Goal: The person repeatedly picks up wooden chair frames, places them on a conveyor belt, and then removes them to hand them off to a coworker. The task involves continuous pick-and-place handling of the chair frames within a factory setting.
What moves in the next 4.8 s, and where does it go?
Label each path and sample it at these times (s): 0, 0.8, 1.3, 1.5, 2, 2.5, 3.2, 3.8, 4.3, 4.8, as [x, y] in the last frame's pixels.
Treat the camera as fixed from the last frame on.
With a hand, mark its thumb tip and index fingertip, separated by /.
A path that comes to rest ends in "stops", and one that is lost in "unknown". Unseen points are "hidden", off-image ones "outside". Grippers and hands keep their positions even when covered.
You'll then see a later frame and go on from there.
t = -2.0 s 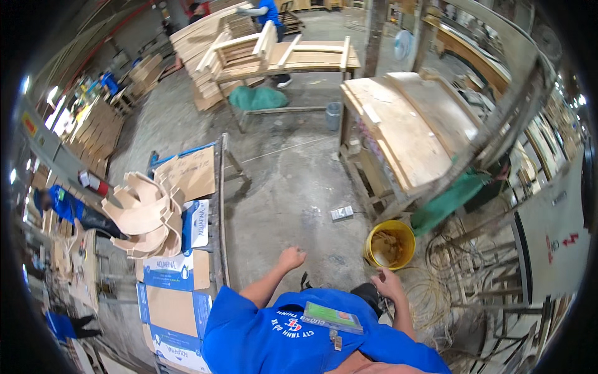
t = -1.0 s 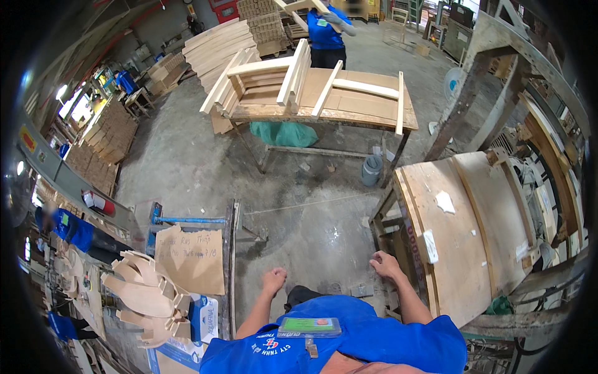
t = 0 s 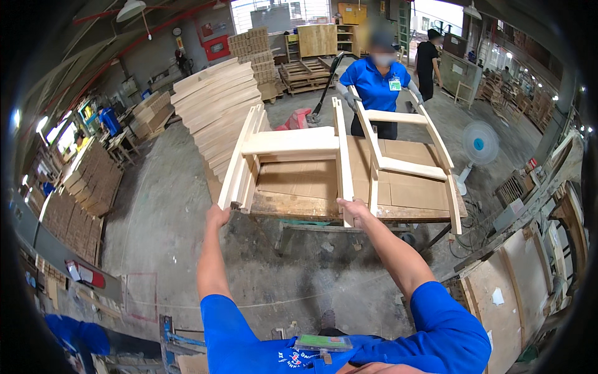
H-shaped wooden chair frame: [291, 143] [346, 218] [447, 347] [474, 347] [483, 334] [490, 318] [495, 362] [488, 329] stops
left hand: [230, 207]/[219, 204] [287, 258]/[286, 261] [388, 336]/[385, 334] [435, 327]/[432, 325] [457, 314]/[460, 299] [506, 325]/[519, 321] outside outside unknown
right hand: [336, 199]/[340, 204] [427, 304]/[436, 292] outside outside outside outside outside unknown

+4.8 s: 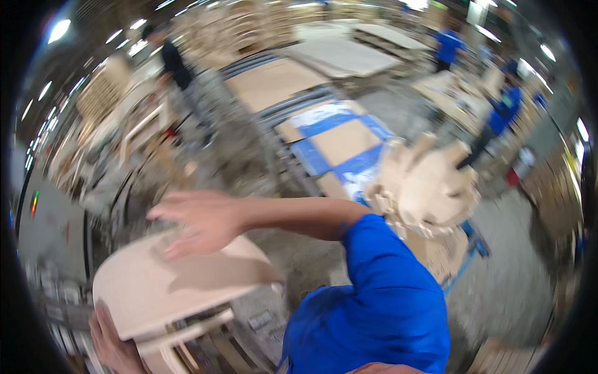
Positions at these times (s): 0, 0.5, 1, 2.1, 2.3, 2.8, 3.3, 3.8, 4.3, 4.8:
H-shaped wooden chair frame: [174, 360] [174, 360] [174, 360] [174, 360] [174, 360] [174, 360] [174, 360] [174, 360] [174, 360] outside
curved wooden backrest panel: [182, 279] [106, 356] outside outside outside [118, 352] [118, 357] outside outside outside
right hand: [180, 258]/[163, 214] [128, 285]/[129, 276] [110, 339]/[102, 334] [112, 344]/[104, 338] [112, 347]/[107, 342] [117, 337]/[108, 333] [118, 336]/[109, 333] [98, 347]/[89, 338] [176, 326]/[173, 322] [180, 312]/[197, 311]

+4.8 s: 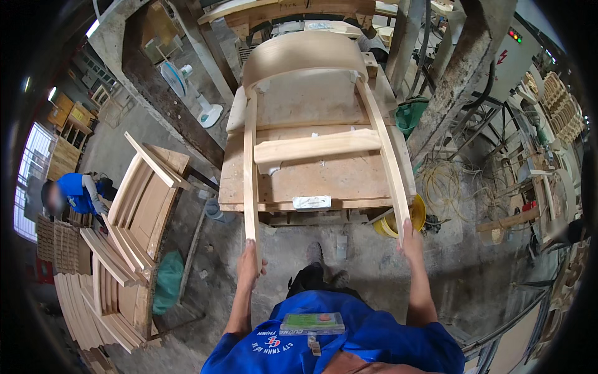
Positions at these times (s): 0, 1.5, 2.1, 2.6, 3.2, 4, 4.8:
H-shaped wooden chair frame: [318, 147] [309, 101] stops
curved wooden backrest panel: [305, 54] [304, 38] [304, 40] [305, 46] [302, 45] [308, 43] [309, 44]
left hand: [249, 241]/[262, 253] [247, 174]/[255, 188] [246, 174]/[255, 189] [245, 172]/[255, 188] [246, 174]/[255, 188] [245, 174]/[254, 187] [243, 169]/[254, 178]
right hand: [407, 222]/[399, 235] [388, 169]/[384, 182] [388, 170]/[385, 183] [389, 168]/[386, 179] [389, 168]/[385, 181] [386, 170]/[384, 183] [385, 170]/[374, 174]

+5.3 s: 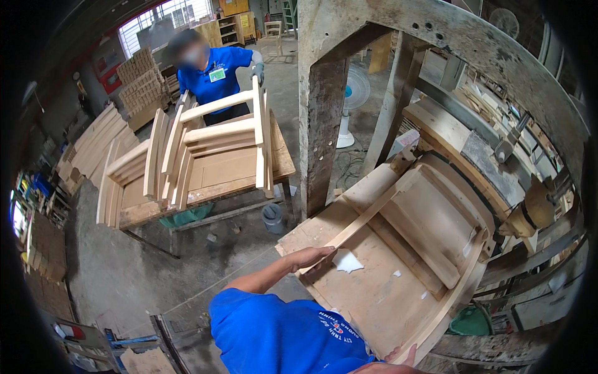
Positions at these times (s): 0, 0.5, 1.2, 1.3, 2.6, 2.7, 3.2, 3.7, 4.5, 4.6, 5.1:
H-shaped wooden chair frame: [419, 245] [419, 242] [417, 242] [418, 241] [377, 290] [369, 295] [369, 295] [353, 313] outside outside outside
curved wooden backrest panel: [460, 187] [460, 186] [453, 189] [456, 187] [440, 218] [437, 225] [436, 224] [440, 248] outside outside outside
left hand: [334, 245]/[332, 261] [334, 246]/[325, 264] [335, 247]/[328, 262] [334, 247]/[328, 262] [271, 305]/[261, 307] [270, 307]/[260, 304] [365, 229]/[351, 227] [353, 245]/[343, 235] [314, 322]/[316, 314] [316, 331]/[320, 324] [325, 350]/[337, 327]
right hand: [418, 344]/[405, 342] [419, 341]/[404, 340] [420, 344]/[405, 341] [420, 344]/[405, 341] [382, 368]/[372, 366] [378, 369]/[368, 368] [382, 352]/[381, 354] [366, 368]/[370, 368] outside outside outside

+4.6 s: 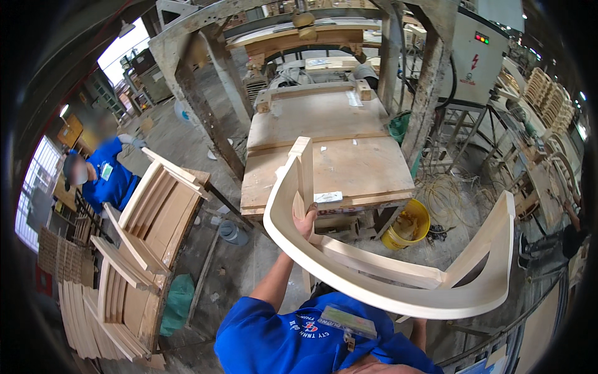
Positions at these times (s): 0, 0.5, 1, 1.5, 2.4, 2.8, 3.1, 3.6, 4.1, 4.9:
H-shaped wooden chair frame: [378, 264] [388, 276] [365, 280] [379, 289] [396, 294] [408, 299] [418, 300] [482, 272] [508, 236] [547, 188]
curved wooden backrest panel: [374, 292] [367, 296] [380, 279] [406, 282] [456, 268] [476, 272] [488, 276] [548, 254] [553, 205] [570, 167]
left hand: [314, 208]/[311, 204] [335, 210]/[322, 193] [343, 216]/[339, 209] [358, 227]/[352, 216] [404, 235]/[389, 221] [427, 238]/[416, 222] [447, 236]/[439, 223] [470, 221]/[471, 213] [462, 212]/[455, 209] [520, 169]/[515, 167]
right hand: [420, 292]/[428, 288] [420, 308]/[425, 304] [416, 311]/[420, 310] [410, 320]/[413, 319] [408, 330]/[405, 332] [405, 338]/[403, 340] [407, 344]/[405, 345] [460, 331]/[458, 333] [500, 292]/[497, 298] [547, 228]/[546, 231]

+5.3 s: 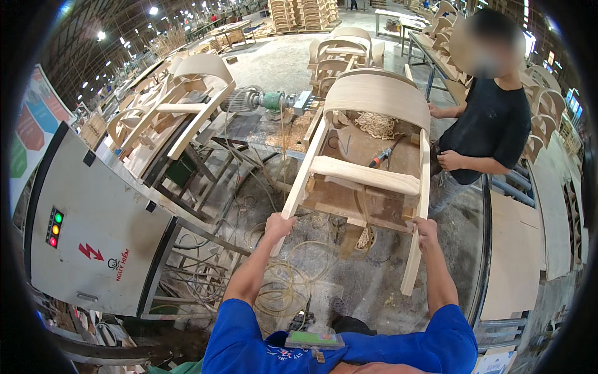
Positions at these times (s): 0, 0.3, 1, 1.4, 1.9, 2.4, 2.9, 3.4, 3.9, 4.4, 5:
H-shaped wooden chair frame: [365, 175] [362, 172] [347, 180] hidden hidden hidden hidden hidden hidden hidden hidden
curved wooden backrest panel: [377, 95] [372, 95] [353, 105] hidden hidden hidden hidden hidden hidden hidden hidden
left hand: [297, 220]/[289, 224] [297, 214]/[289, 220] [288, 245]/[273, 237] outside outside outside unknown
right hand: [413, 218]/[414, 220] [409, 209]/[410, 213] [398, 236]/[412, 222] [308, 320]/[301, 311] outside outside outside unknown

